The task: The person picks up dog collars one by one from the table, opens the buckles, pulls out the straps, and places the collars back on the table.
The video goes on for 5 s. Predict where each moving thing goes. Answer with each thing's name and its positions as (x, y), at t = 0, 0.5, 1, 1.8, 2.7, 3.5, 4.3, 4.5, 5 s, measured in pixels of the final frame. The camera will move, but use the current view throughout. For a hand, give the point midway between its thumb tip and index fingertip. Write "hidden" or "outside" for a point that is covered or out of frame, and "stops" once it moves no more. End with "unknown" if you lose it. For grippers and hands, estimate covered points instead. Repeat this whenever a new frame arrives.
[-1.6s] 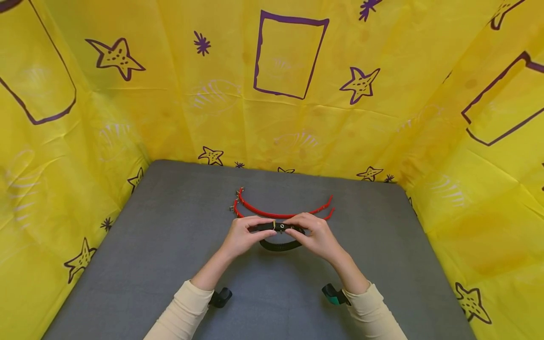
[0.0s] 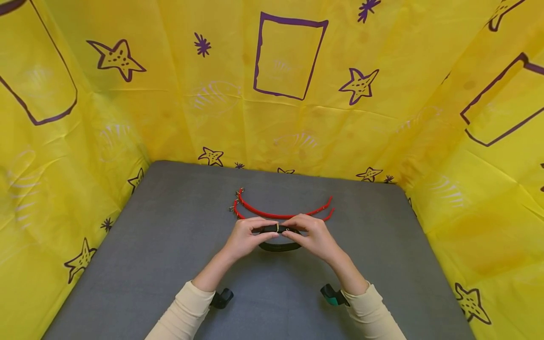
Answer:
left hand: (274, 232) (271, 231) (267, 228) (250, 219) (233, 219) (227, 223) (223, 227) stops
right hand: (280, 234) (283, 234) (287, 231) (307, 221) (331, 225) (332, 229) (329, 234) stops

